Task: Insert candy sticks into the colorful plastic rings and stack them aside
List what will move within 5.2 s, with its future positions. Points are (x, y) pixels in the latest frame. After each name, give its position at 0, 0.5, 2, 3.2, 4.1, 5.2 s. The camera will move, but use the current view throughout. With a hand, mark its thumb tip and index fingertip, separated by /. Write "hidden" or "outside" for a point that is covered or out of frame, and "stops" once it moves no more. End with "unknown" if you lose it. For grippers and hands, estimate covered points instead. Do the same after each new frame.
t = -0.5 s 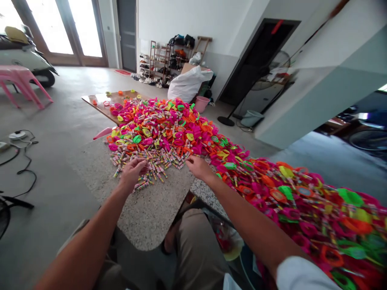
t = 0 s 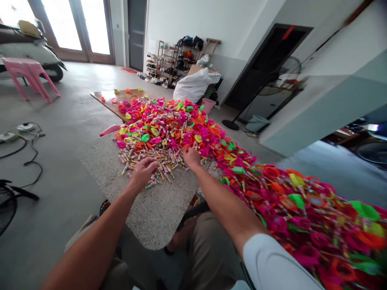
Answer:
orange plastic ring: (186, 149) (159, 160) (176, 166) (175, 166) stops
wrapped candy stick: hidden (168, 166) (187, 162) (186, 164) (186, 163) (184, 166)
left hand: (160, 162)/(158, 163) (166, 164)/(161, 165) (180, 169)/(177, 164) (179, 170)/(178, 163) (179, 170)/(177, 166) (181, 170)/(179, 163)
right hand: (184, 149)/(184, 154) (169, 164)/(167, 167) (182, 162)/(185, 164) (182, 163)/(182, 168) stops

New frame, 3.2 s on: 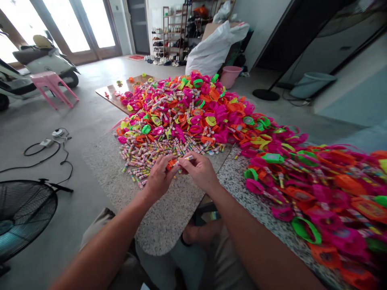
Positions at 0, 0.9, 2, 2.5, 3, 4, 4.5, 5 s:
wrapped candy stick: (185, 160) (183, 159) (179, 164) (182, 161) (180, 161) (177, 161) (177, 164) (178, 166)
left hand: (178, 167)/(177, 159) (178, 168)/(176, 161) (178, 169)/(175, 159) (177, 169)/(176, 165) (178, 171)/(177, 169) (175, 166)/(172, 164) (176, 167)/(176, 160) (179, 170)/(177, 160)

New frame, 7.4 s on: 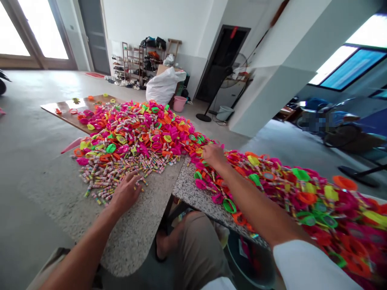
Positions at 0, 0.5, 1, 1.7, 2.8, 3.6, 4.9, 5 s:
orange plastic ring: hidden (157, 154) (131, 176) (124, 175) (132, 180) (133, 181) (133, 185) (133, 185)
wrapped candy stick: hidden hidden hidden (139, 186) (146, 176) (146, 177) (145, 181) (145, 182)
left hand: (142, 184)/(143, 178) (135, 183)/(138, 177) (135, 182)/(131, 171) (130, 179)/(126, 176) (140, 179)/(137, 179) (144, 183)/(140, 178) (144, 186)/(142, 183) (144, 186)/(142, 183)
right hand: (204, 151)/(202, 152) (157, 157)/(157, 156) (130, 181)/(128, 178) (140, 187)/(143, 189) (144, 178)/(144, 177) (146, 178)/(143, 176) (144, 183)/(142, 181) (143, 183)/(142, 182)

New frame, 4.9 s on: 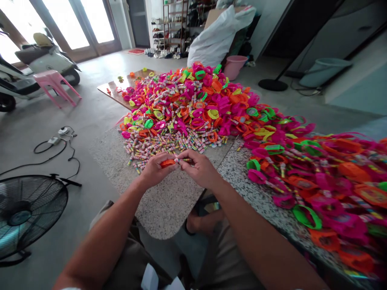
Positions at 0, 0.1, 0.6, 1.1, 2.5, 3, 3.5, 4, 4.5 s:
orange plastic ring: (167, 163) (167, 163) (169, 167) (170, 170) hidden hidden hidden hidden hidden
wrapped candy stick: (181, 160) (180, 161) (179, 165) (180, 169) hidden hidden hidden hidden hidden
orange plastic ring: hidden hidden hidden hidden (191, 147) (170, 157) (162, 151) (169, 153) (171, 154)
left hand: (179, 166)/(177, 162) (179, 166)/(177, 162) (178, 170)/(176, 170) (180, 174)/(179, 168) (172, 165)/(175, 157) (169, 164)/(171, 161) (161, 152)/(162, 150) (171, 159)/(171, 158) (176, 158)/(176, 152)
right hand: (179, 162)/(177, 161) (179, 163)/(177, 162) (179, 166)/(178, 164) (182, 169)/(182, 168) (192, 151)/(192, 149) (175, 162)/(176, 153) (184, 160)/(184, 161) (181, 156)/(185, 157) (186, 157)/(184, 155)

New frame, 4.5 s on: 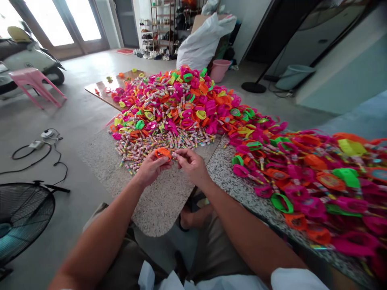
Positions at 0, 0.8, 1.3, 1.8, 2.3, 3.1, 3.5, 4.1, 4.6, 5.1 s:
orange plastic ring: (163, 153) (171, 162) (170, 167) (168, 165) (167, 167) (169, 171) (169, 169) (301, 133) hidden hidden
wrapped candy stick: (176, 155) (176, 158) (175, 161) (175, 162) (177, 163) (178, 170) (179, 168) hidden hidden hidden
left hand: (168, 157)/(167, 152) (174, 164)/(168, 169) (170, 168)/(168, 172) (168, 166)/(168, 170) (176, 169)/(173, 167) (178, 175)/(171, 176) (178, 171)/(175, 166) (163, 161)/(164, 156) (162, 164)/(165, 159) (166, 159)/(168, 160)
right hand: (176, 155)/(175, 154) (176, 158)/(176, 157) (176, 162)/(175, 160) (175, 163)/(175, 162) (177, 164)/(176, 163) (178, 172)/(176, 170) (182, 167)/(181, 166) (312, 134)/(308, 134) (213, 137)/(214, 137) (174, 157)/(173, 158)

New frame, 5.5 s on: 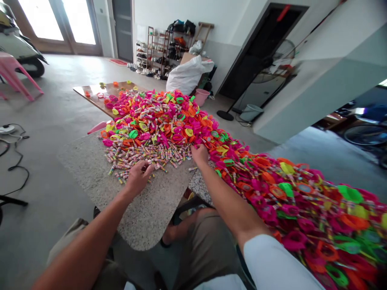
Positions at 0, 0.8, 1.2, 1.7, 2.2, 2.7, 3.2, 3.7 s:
pink plastic ring: (196, 143) (162, 163) (162, 167) (163, 167) (159, 166) (163, 167) (164, 172) (164, 175)
wrapped candy stick: hidden (156, 167) (160, 170) (167, 170) (168, 166) (171, 169) (173, 172) (171, 173)
left hand: (154, 165)/(149, 172) (159, 166)/(162, 169) (165, 174)/(165, 173) (167, 172)/(165, 174) (162, 169)/(160, 156) (165, 171)/(167, 162) (168, 177)/(169, 168) (170, 177)/(171, 169)
right hand: (189, 148)/(189, 149) (163, 167)/(163, 173) (164, 170)/(163, 167) (165, 175)/(163, 169) (169, 171)/(166, 164) (171, 171)/(168, 168) (171, 174)/(168, 173) (170, 174)/(168, 174)

